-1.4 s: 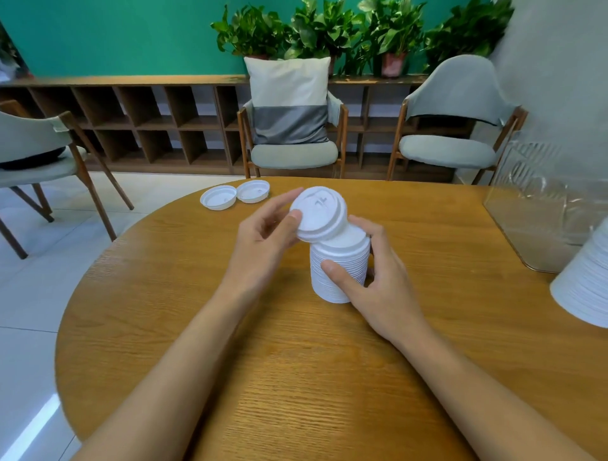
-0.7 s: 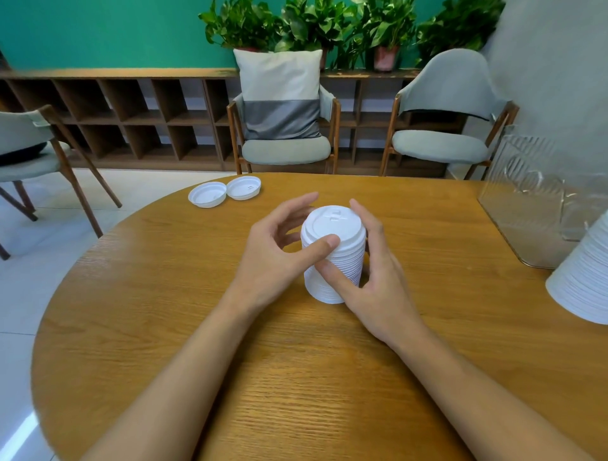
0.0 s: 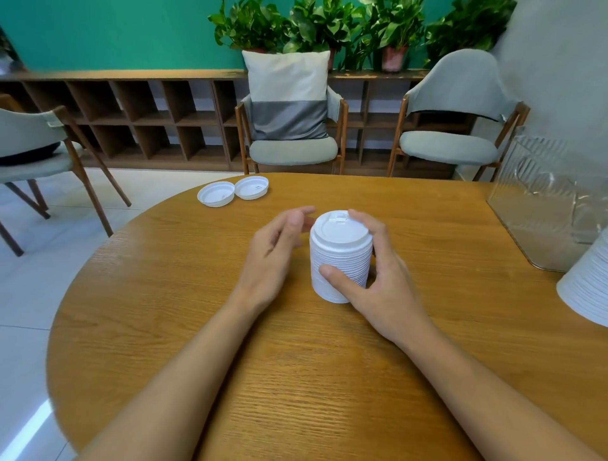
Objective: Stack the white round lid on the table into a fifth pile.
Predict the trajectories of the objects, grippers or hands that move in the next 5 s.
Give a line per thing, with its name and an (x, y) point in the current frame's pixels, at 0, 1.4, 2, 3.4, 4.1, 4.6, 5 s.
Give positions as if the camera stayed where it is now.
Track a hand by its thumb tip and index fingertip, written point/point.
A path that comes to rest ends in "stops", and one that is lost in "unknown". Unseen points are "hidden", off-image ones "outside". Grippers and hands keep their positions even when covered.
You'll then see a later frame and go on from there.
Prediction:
white round lid: (252, 187) (313, 227) (332, 199) (378, 236) stops
white round lid: (217, 194) (262, 222) hidden (275, 223) (278, 224) (288, 226) (316, 219)
left hand: (304, 216)/(317, 211) (301, 239)/(299, 238) (307, 210)/(305, 186) (386, 254)/(378, 215) (290, 234)/(284, 214) (294, 229)/(283, 229) (304, 205)/(307, 201)
right hand: (322, 272)/(348, 217) (346, 279)/(371, 225) (367, 272)/(385, 225) (367, 275)/(386, 218) (360, 284)/(388, 221) (358, 280)/(386, 221) (370, 269)/(384, 224)

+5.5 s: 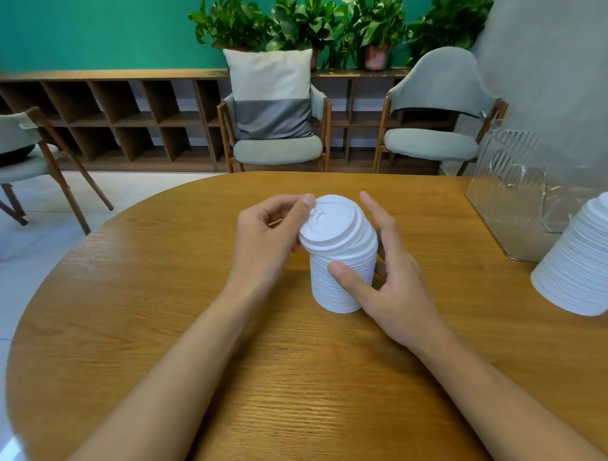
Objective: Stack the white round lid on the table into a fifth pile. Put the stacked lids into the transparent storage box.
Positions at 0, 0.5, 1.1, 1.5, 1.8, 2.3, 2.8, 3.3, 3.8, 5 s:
white round lid: (329, 221) (332, 226) (339, 232) (343, 231) (343, 231) hidden hidden hidden hidden hidden
stack of white lids: (342, 264) (342, 264) (342, 264) (342, 264) (342, 264) (336, 271) (383, 264) (433, 111) outside (514, 154)
left hand: (307, 200)/(312, 208) (349, 231)/(336, 205) (342, 251)/(341, 214) (349, 247)/(347, 217) (340, 254)/(327, 208) (347, 312)/(333, 278) (385, 308)/(369, 259) (425, 168)/(413, 135) (594, 38)/(564, 18) (509, 122)/(503, 108)
right hand: (333, 268)/(361, 196) (330, 270)/(352, 205) (332, 273)/(345, 212) (336, 271)/(347, 215) (358, 251)/(370, 183) (304, 278)/(301, 216) (356, 283)/(349, 208) (412, 143)/(418, 95) (578, 2)/outside (499, 165)/(517, 137)

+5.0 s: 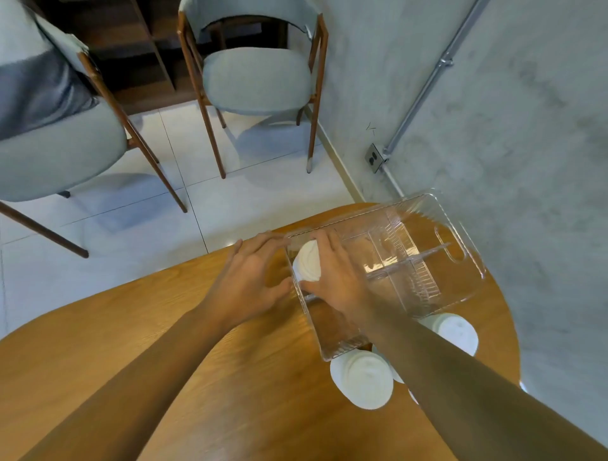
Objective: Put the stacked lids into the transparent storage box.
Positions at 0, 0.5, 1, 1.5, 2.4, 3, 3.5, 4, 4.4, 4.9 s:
stack of white lids: (362, 378) (362, 378) (362, 378) (353, 389) (397, 379) (403, 242) (375, 242) (364, 245) (372, 247) (372, 247)
stack of white lids: (391, 366) (391, 366) (391, 366) (391, 366) (391, 366) (391, 366) (391, 366) (391, 366) (391, 366) (396, 354)
left hand: (293, 274)/(289, 236) (307, 297)/(297, 253) (306, 410)/(287, 407) (332, 422)/(323, 362) (398, 430)/(382, 351) (409, 271)/(390, 225) (363, 255)/(358, 217) (348, 266)/(344, 226) (369, 326)/(373, 307) (374, 396)/(375, 384)
right hand: (299, 282)/(312, 234) (310, 293)/(325, 240) (339, 391)/(358, 322) (341, 417)/(357, 357) (398, 445)/(415, 356) (406, 266)/(428, 205) (368, 260)/(384, 208) (354, 265)/(368, 215) (387, 292)/(408, 244) (399, 385)/(412, 332)

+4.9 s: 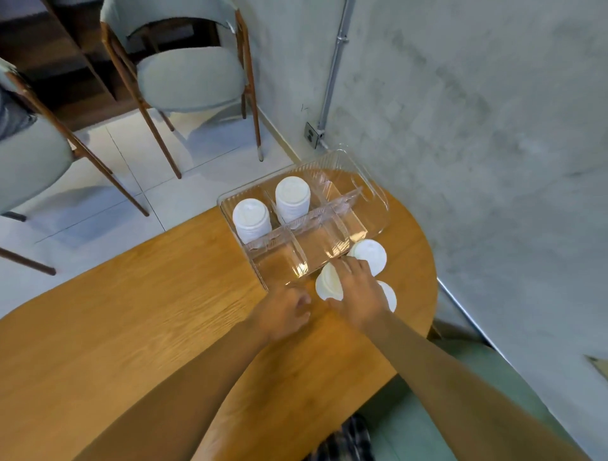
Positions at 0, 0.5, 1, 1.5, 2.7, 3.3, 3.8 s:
stack of white lids: (332, 283) (325, 297) (323, 302) (347, 235) (329, 180) (334, 182) (334, 182)
left hand: (310, 311)/(311, 304) (316, 325)/(312, 286) (332, 328)/(318, 288) (357, 260)/(342, 216) (323, 177)/(323, 151) (330, 198)/(332, 183) (334, 276)/(338, 272)
right hand: (328, 299)/(333, 257) (318, 312)/(328, 269) (316, 320)/(318, 273) (341, 259)/(344, 201) (322, 191)/(333, 153) (337, 202)/(351, 164) (353, 273)/(373, 237)

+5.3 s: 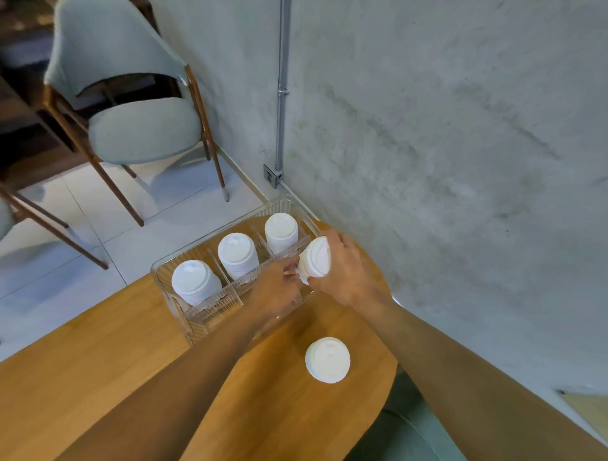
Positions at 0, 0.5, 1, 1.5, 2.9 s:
stack of white lids: (315, 260) (297, 263) stops
stack of white lids: (328, 359) (328, 359) (328, 359) (318, 355) (286, 299)
left hand: (307, 275)/(310, 257) (276, 272)/(282, 262) (269, 299)/(279, 291) (284, 372)/(294, 349) (291, 323)/(279, 278)
right hand: (308, 278)/(324, 234) (293, 282)/(298, 237) (298, 290)/(305, 245) (299, 378)/(318, 316) (264, 328)/(284, 273)

